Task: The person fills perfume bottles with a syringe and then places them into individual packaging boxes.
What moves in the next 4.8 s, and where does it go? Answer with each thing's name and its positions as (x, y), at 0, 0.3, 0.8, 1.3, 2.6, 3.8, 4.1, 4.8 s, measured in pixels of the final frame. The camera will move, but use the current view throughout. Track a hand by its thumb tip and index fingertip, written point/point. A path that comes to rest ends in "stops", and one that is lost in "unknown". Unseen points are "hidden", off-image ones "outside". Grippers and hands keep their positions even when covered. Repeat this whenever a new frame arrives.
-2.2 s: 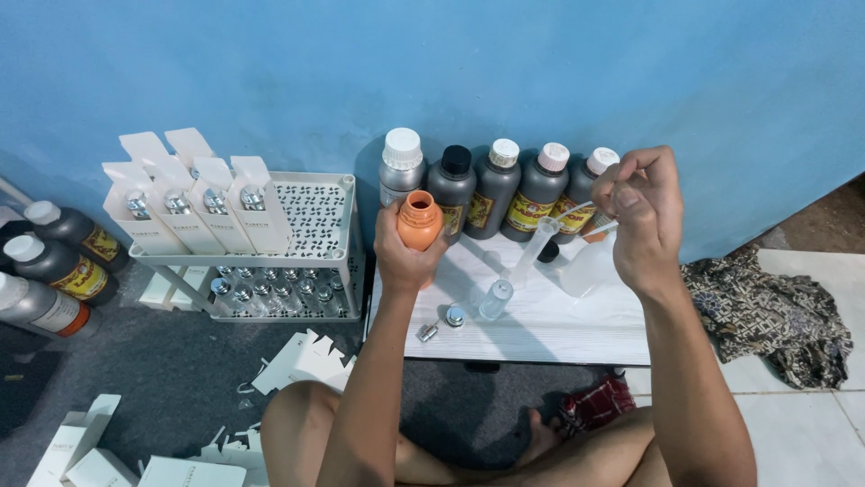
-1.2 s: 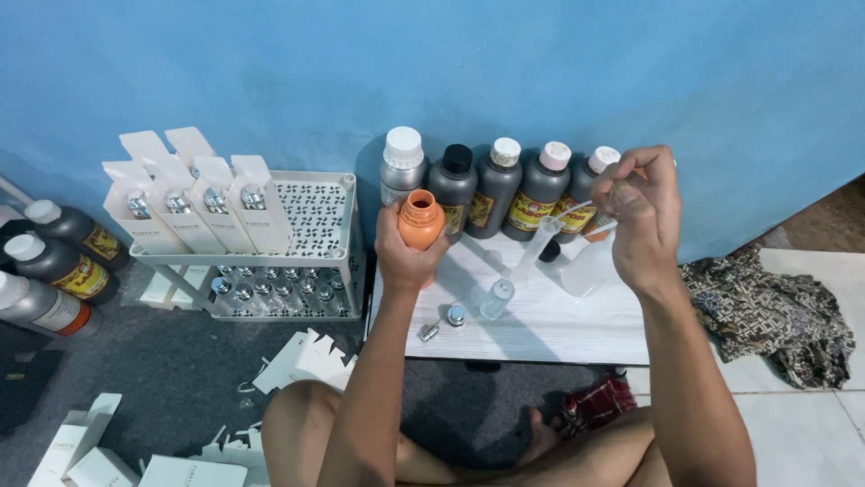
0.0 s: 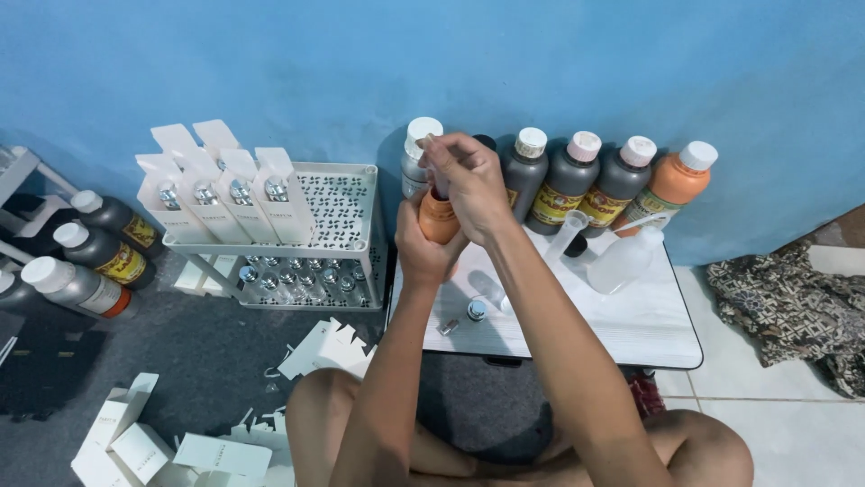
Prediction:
clear syringe with long needle: (438, 173) (438, 171) (453, 160) (689, 131) (656, 197) (643, 196) stops
right hand: (428, 145)/(424, 150) (435, 139)/(421, 143) (460, 115)/(421, 136) (750, 114)/(699, 145) (694, 180)/(647, 216) (670, 188)/(631, 222) (670, 187)/(632, 221) (664, 191)/(631, 226)

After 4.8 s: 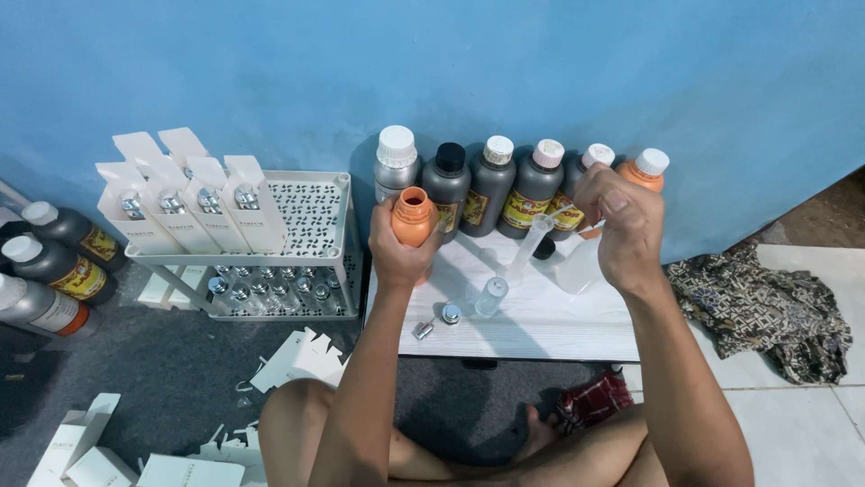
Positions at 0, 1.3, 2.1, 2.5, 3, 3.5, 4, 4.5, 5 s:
clear syringe with long needle: (589, 200) (587, 199) (586, 200) (588, 199) (587, 199) (586, 199) (588, 198) (582, 191) (397, 172)
right hand: (608, 194)/(582, 227) (604, 195)/(582, 226) (601, 194)/(581, 226) (601, 193)/(577, 223) (602, 194)/(574, 217) (599, 192)/(582, 199) (600, 192)/(588, 173) (601, 188)/(593, 167) (393, 150)/(387, 159)

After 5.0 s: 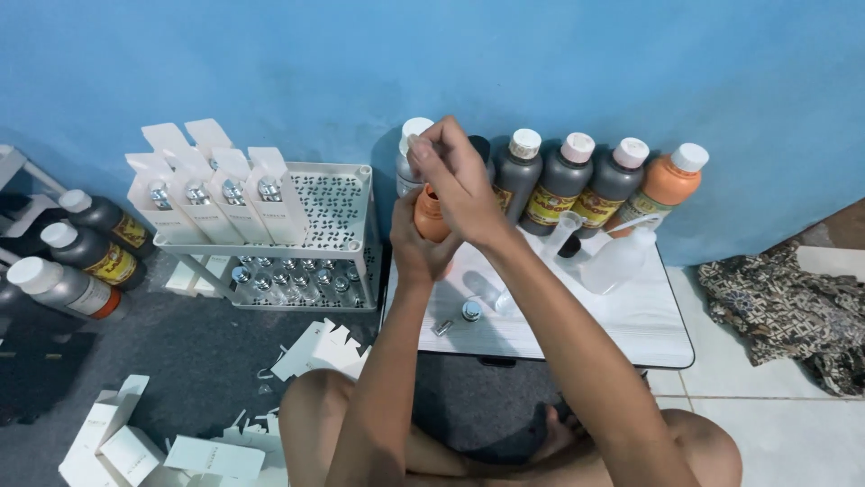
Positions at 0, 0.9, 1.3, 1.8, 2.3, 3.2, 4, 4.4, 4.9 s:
clear syringe with long needle: (423, 168) (472, 143) (626, 166) (622, 194) (623, 194) (626, 192) (624, 191) (619, 169) (416, 160)
right hand: (420, 145)/(413, 155) (494, 96)/(466, 100) (684, 136)/(645, 165) (654, 153)/(619, 186) (645, 157)/(615, 188) (646, 161)/(621, 189) (635, 167)/(612, 174) (638, 153)/(611, 156) (408, 136)/(393, 150)

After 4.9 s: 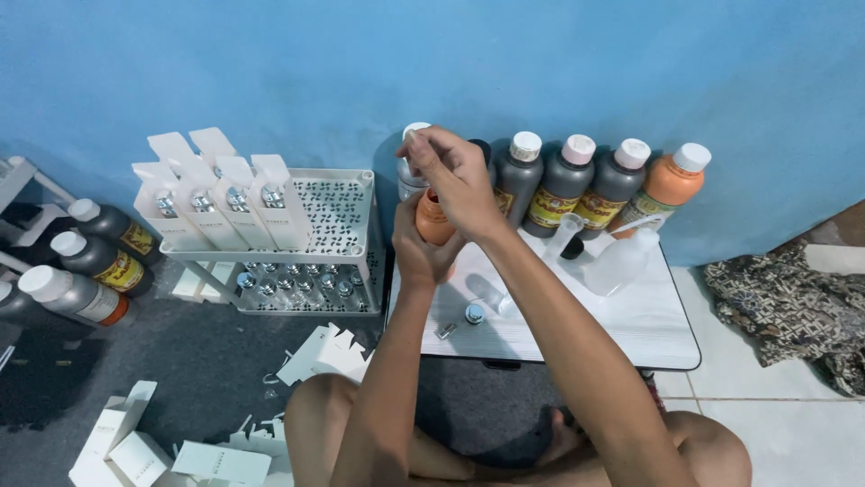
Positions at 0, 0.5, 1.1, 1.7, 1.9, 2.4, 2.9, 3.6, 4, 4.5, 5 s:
clear syringe with long needle: (420, 165) (479, 156) (630, 182) (619, 189) (619, 191) (608, 182) (424, 162) (632, 141) (637, 186) (646, 186) (670, 350)
right hand: (412, 142)/(397, 155) (477, 103)/(446, 103) (651, 150)/(609, 155) (626, 156)/(597, 157) (625, 158)/(600, 156) (614, 159)/(592, 163) (422, 139)/(409, 153) (655, 110)/(614, 104) (650, 145)/(616, 145) (670, 154)/(630, 147) (685, 356)/(668, 336)

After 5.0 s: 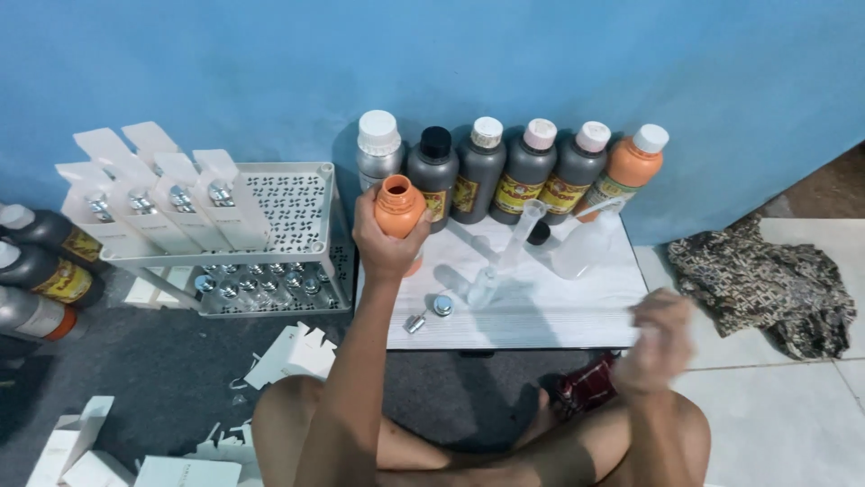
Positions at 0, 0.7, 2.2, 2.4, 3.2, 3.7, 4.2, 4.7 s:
clear syringe with long needle: (635, 329) (567, 298) stops
clear plastic measuring cylinder: (520, 234) (520, 234) (520, 234) (520, 234) (520, 234) (520, 234) (520, 234) (558, 249)
left hand: (435, 210)/(390, 185) (430, 210)/(388, 184) (473, 420)/(454, 422) (472, 420)/(455, 419) (466, 422)/(450, 418) stops
right hand: (645, 334)/(631, 316) (567, 319)/(572, 307) unknown

